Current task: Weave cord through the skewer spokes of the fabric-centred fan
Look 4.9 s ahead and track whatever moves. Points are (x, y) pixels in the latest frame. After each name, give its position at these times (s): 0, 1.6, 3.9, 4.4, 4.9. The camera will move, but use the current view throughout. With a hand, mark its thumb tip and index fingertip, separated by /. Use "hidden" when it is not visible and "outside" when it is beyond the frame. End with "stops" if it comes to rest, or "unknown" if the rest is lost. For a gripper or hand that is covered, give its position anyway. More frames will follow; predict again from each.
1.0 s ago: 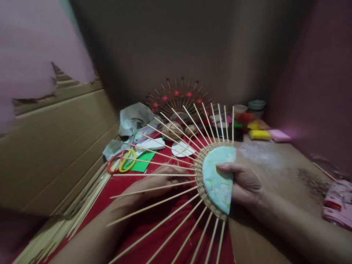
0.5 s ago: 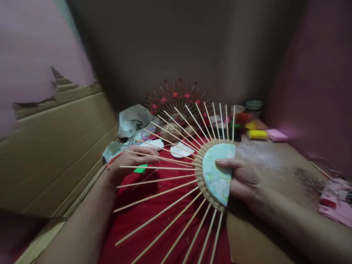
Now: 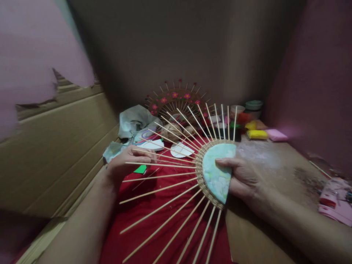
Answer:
skewer fan with blue fabric centre: (202, 169) (205, 165) (192, 168) (200, 162) (203, 161)
thin tan weaving cord: (156, 159) (175, 159) hidden hidden hidden
left hand: (154, 160)/(150, 168) (172, 175)/(180, 159) unknown
right hand: (215, 163)/(208, 150) (218, 158)/(215, 143) (205, 178)/(191, 164) (210, 175)/(199, 158) (211, 171)/(204, 158)

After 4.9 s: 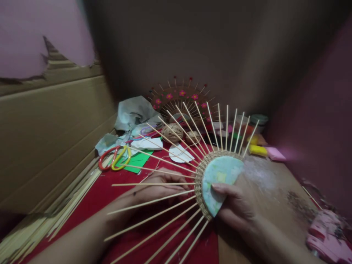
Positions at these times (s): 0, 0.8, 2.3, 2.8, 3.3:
skewer fan with blue fabric centre: (205, 175) (212, 165) (214, 162) (219, 161) (217, 163)
thin tan weaving cord: hidden (157, 162) (182, 166) (192, 167) hidden
right hand: (213, 188)/(206, 170) (216, 176)/(214, 159) (219, 175)/(214, 156) (224, 178)/(222, 155) (221, 178)/(218, 157)

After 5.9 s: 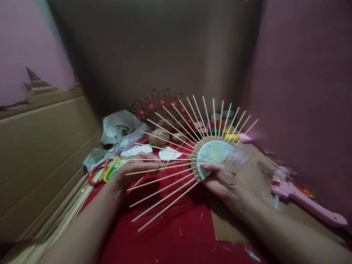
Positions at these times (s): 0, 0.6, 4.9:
thin tan weaving cord: (158, 164) (145, 159) (177, 169)
left hand: (159, 166)/(161, 165) (142, 162)/(142, 163) (179, 177)/(183, 182)
right hand: (201, 168)/(199, 151) (204, 164)/(204, 148) (199, 172)/(201, 164)

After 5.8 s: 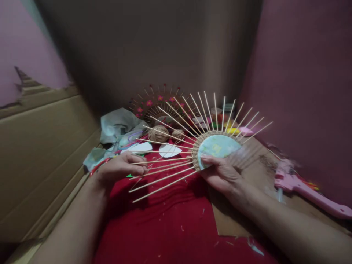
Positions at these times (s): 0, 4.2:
skewer fan with blue fabric centre: (206, 144) (197, 149)
left hand: (144, 173)/(139, 178) (187, 171)/(190, 164)
right hand: (202, 161)/(203, 149) (193, 173)/(189, 165)

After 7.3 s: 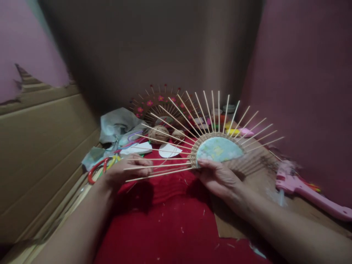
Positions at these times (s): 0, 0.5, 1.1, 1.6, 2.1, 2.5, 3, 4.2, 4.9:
skewer fan with blue fabric centre: (210, 142) (210, 137) (198, 129) (199, 127) (196, 132) (197, 134) (198, 134) (195, 138) (195, 138)
thin tan weaving cord: (152, 166) (139, 167) (157, 164) (163, 162) (149, 168) stops
left hand: (149, 172)/(143, 179) (136, 173)/(136, 171) (157, 168)/(157, 170) (163, 171)/(174, 160) (177, 162)/(177, 171) (179, 164)/(183, 168) (178, 166)/(181, 162) (179, 166)/(180, 166) (178, 166)/(179, 167)
right hand: (198, 162)/(201, 156) (192, 156)/(197, 151) (182, 147)/(188, 143) (180, 148)/(183, 146) (179, 154)/(182, 153) (180, 155)/(184, 152) (181, 155)/(183, 152) (181, 160)/(182, 158) (181, 160)/(182, 158)

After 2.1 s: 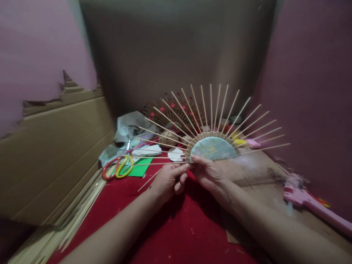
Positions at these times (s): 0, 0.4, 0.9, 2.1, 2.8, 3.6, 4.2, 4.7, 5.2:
left hand: (189, 165)/(189, 173) (191, 167)/(193, 171) (190, 168)/(192, 165) (190, 168)/(191, 169) (190, 169)/(191, 170) (191, 169)/(191, 170) (191, 169)/(191, 170) (191, 169)/(191, 172) (192, 170)/(191, 173)
right hand: (192, 157)/(195, 156) (193, 158)/(196, 156) (194, 159)/(195, 156) (193, 163)/(194, 162) (193, 163)/(194, 161) (193, 161)/(192, 162) (193, 162)/(191, 163) (192, 163)/(190, 165) (192, 165)/(191, 167)

